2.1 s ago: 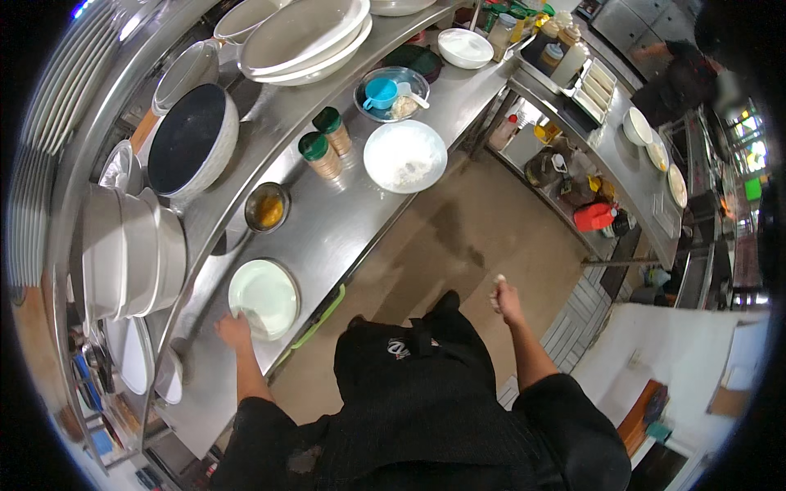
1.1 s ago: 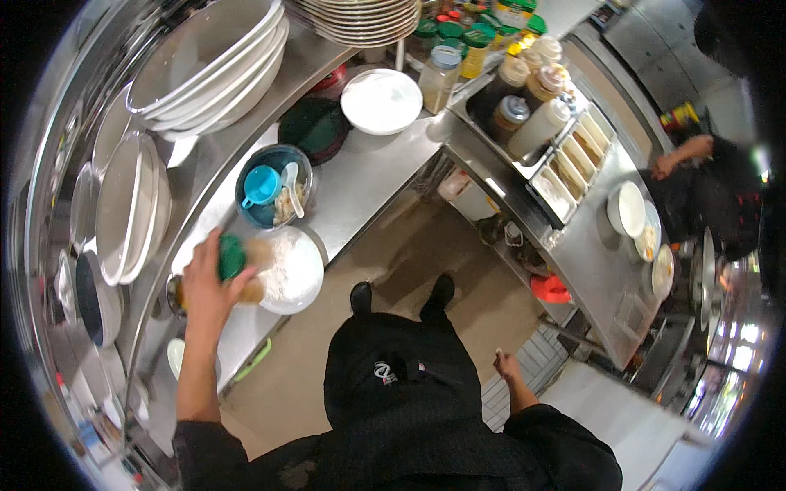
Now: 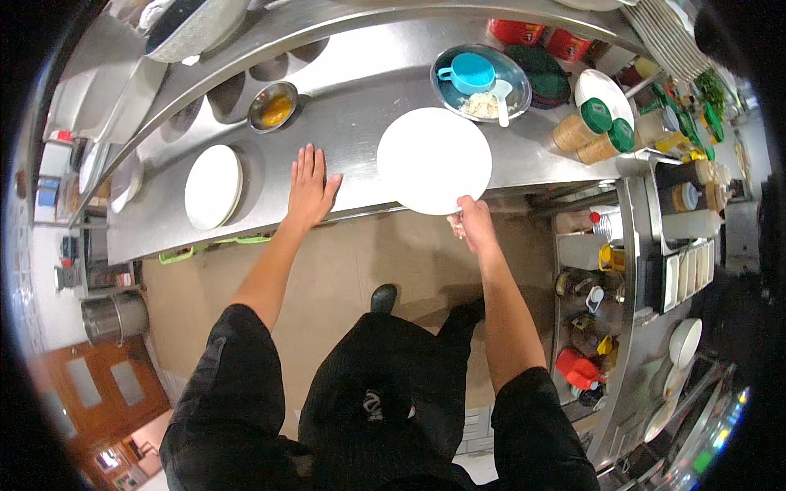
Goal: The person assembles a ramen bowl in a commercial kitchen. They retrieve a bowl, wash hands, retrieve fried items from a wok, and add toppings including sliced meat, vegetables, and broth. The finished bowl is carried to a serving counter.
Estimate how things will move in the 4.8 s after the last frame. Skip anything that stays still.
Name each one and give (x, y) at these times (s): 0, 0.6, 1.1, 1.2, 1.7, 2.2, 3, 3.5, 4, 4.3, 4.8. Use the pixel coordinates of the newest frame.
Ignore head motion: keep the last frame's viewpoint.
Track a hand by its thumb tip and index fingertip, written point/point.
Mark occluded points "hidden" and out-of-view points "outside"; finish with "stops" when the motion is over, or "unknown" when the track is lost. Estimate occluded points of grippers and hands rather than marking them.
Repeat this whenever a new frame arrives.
pale green plate: (214, 187) (214, 187) (214, 187) (214, 187) (214, 187) (214, 187) (214, 187) (225, 226) (118, 325) (85, 337) (67, 300)
white flour plate: (434, 161) (518, 264) (533, 236) (532, 222) (488, 153) (505, 155) (524, 268) (398, 320) (137, 303) (97, 293) (65, 247)
left hand: (337, 177)/(317, 150) (378, 290)/(389, 266) (453, 161)/(453, 169) (462, 159)/(463, 165) (478, 179)/(469, 181) (476, 177)/(469, 181) (241, 252)/(252, 248) (230, 261)/(235, 252) (130, 347)/(135, 338) (100, 358)/(103, 352) (77, 318)/(80, 316)
right hand: (457, 198)/(451, 211) (514, 310)/(505, 312) (535, 270)/(529, 270) (541, 251)/(534, 253) (514, 161)/(519, 163) (528, 162)/(532, 168) (536, 297)/(527, 301) (463, 343)/(456, 342) (185, 311)/(192, 318) (123, 292)/(129, 296) (83, 248)/(85, 252)

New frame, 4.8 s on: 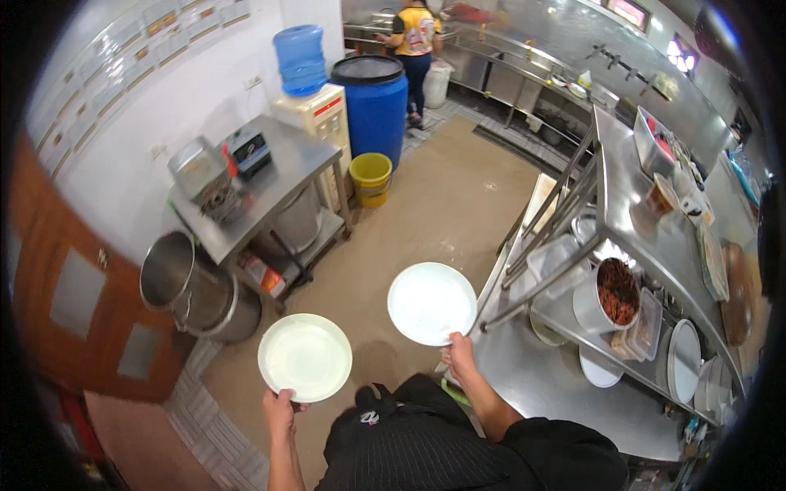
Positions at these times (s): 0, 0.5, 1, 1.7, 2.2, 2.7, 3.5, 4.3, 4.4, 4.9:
pale green plate: (305, 357) (362, 173) (412, 93) (456, 53) (460, 36) (434, 29) (422, 31) (427, 28) stops
white flour plate: (432, 303) (459, 178) (466, 108) (469, 61) (472, 37) (443, 34) (430, 37) (436, 30) hidden hidden
red plastic colander: hidden (423, 31) (423, 31) (423, 31) (423, 31) (423, 31) (423, 31) (430, 21) (429, 20) (438, 16)
left hand: (290, 393)/(291, 385) (341, 198)/(342, 199) (391, 101)/(392, 103) (444, 55)/(444, 58) (454, 39)/(454, 40) (432, 31)/(429, 34) (421, 32)/(416, 34) (425, 29)/(421, 30) (425, 29)/(421, 30) (434, 26)/(432, 27)
right hand: (451, 336)/(445, 342) (468, 197)/(462, 203) (472, 118)/(467, 123) (468, 67)/(466, 72) (472, 40)/(473, 44) (464, 30)/(463, 31) (468, 39)/(468, 40) (437, 25)/(438, 27) (436, 24)/(438, 27) (480, 40)/(477, 40)

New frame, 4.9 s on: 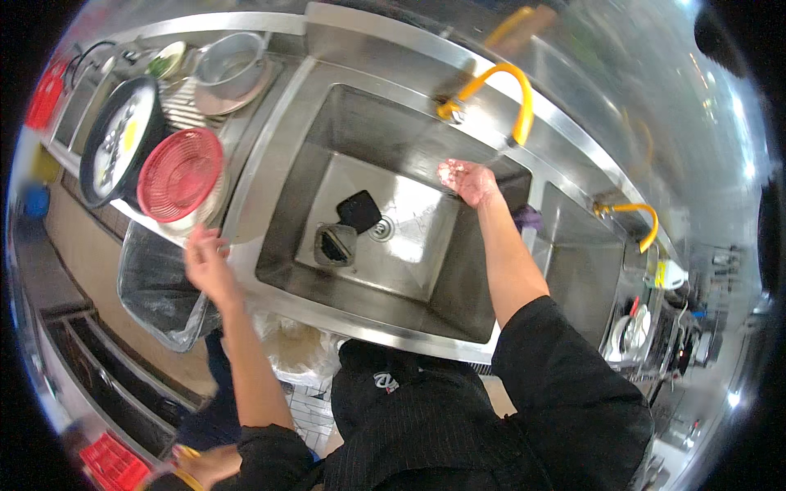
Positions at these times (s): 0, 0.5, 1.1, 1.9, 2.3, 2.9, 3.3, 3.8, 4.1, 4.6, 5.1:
left hand: (208, 234)/(205, 224) (479, 163)/(471, 145) (436, 114)/(451, 126) (461, 112)/(468, 126) (455, 108)/(470, 127) (434, 72)/(431, 81) (466, 121)/(460, 123) (600, 342)/(597, 322) (630, 348)/(622, 359) (621, 360)/(620, 358) (663, 362)/(661, 361)
right hand: (458, 162)/(446, 161) (442, 154)/(429, 157) (442, 116)/(439, 119) (447, 120)/(446, 123) (443, 117)/(442, 119) (464, 107)/(466, 109) (464, 171)/(428, 176) (595, 311)/(590, 304) (615, 344)/(610, 342) (514, 448)/(511, 448) (622, 411)/(620, 410)

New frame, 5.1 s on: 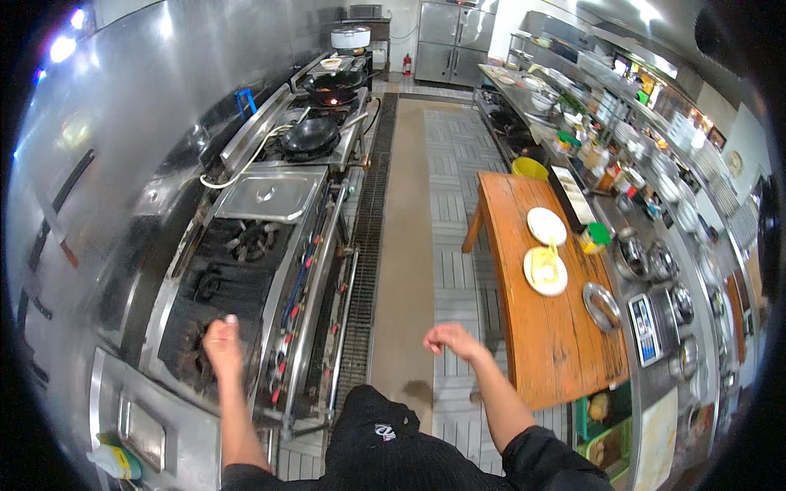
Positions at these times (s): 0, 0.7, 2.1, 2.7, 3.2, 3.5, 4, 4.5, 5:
wire skimmer: hidden (366, 59) (349, 66) (346, 70) (351, 60) (361, 53) (348, 61) (354, 59) (357, 50)
small fried fritter: hidden (322, 92) (322, 92) (329, 89) (342, 82) (342, 82) (342, 82) (346, 79) (352, 82)
left hand: (231, 318)/(226, 339) (411, 153)/(401, 149) (461, 152)/(464, 153) (409, 148)/(409, 152) (435, 158)/(435, 162) (419, 157)/(420, 162) (431, 162)/(432, 167) (431, 158)/(433, 164) (426, 160)/(427, 164)
right hand: (436, 339)/(433, 347) (473, 275)/(477, 284) (367, 75)/(366, 76) (366, 77)/(365, 78) (373, 75)/(373, 77) (386, 69)/(383, 70) (367, 70)/(367, 72) (376, 66)/(375, 69) (382, 64)/(381, 67)

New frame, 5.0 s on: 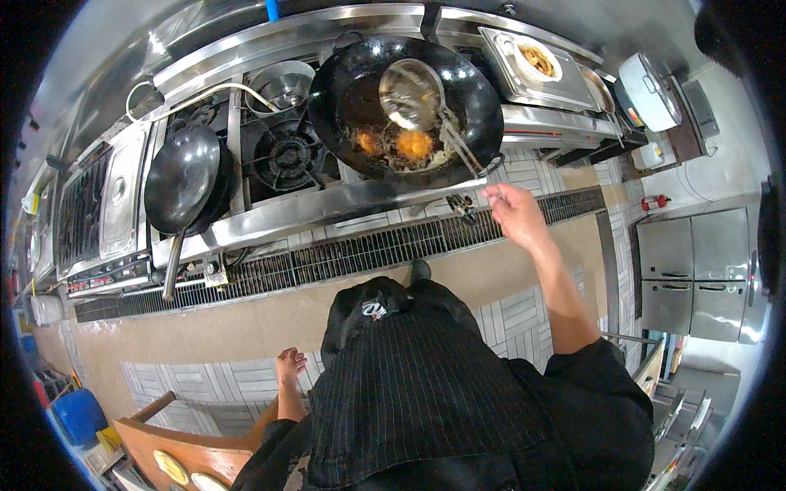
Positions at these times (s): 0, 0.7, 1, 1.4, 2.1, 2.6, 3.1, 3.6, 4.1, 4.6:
white bowl of fried strips: (536, 59) (536, 59) (536, 59) (530, 41) (651, 141) (668, 314) (655, 342) (666, 344) stops
white ramen bowl with vegetables and egg: hidden hidden (641, 373) (641, 373) (641, 373) (641, 373) (651, 366) stops
left hand: (293, 349)/(296, 348) (287, 300)/(292, 306) (516, 91)/(512, 101) (534, 50)/(536, 59) (646, 149)/(641, 146) (665, 300)/(662, 301) (656, 331)/(652, 330) (664, 338)/(663, 340) stops
right hand: (495, 199)/(488, 198) (476, 203)/(461, 218) (531, 297)/(527, 303) (575, 326)/(569, 328) (547, 341)/(539, 342) (640, 339)/(637, 340) (653, 353)/(650, 354) stops

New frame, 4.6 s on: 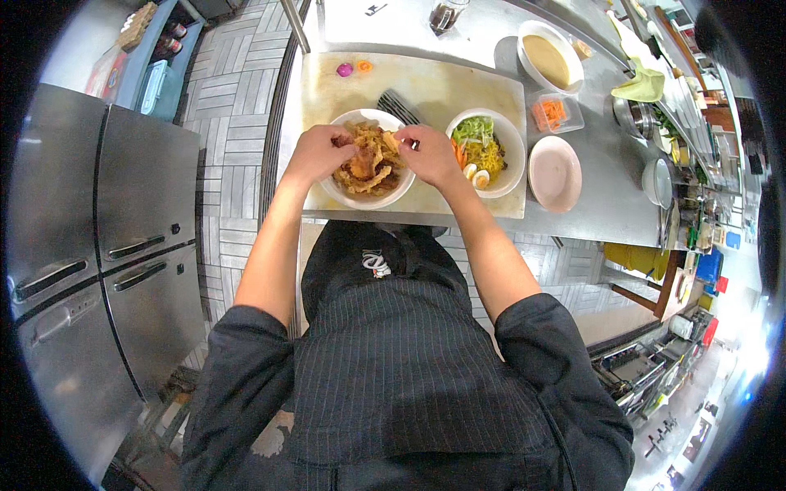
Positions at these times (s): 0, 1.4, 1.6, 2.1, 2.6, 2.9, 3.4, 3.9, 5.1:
browned slice of meat: (364, 161) (362, 144) (367, 135) (366, 130) (371, 116) (358, 88) (334, 101) (330, 95) (330, 95)
left hand: (353, 152)/(344, 147) (330, 146)/(324, 144) (342, 126)/(336, 125) (360, 115)/(357, 114) (370, 98)/(369, 88) (353, 66)/(357, 62) (339, 86)/(339, 76) (357, 163)/(359, 157) (480, 169)/(478, 156)
right hand: (401, 146)/(398, 138) (403, 133)/(413, 127) (397, 130)/(406, 126) (377, 126)/(390, 112) (387, 100)/(397, 94) (371, 68)/(379, 67) (400, 148)/(397, 140) (406, 157)/(400, 146) (498, 147)/(493, 134)

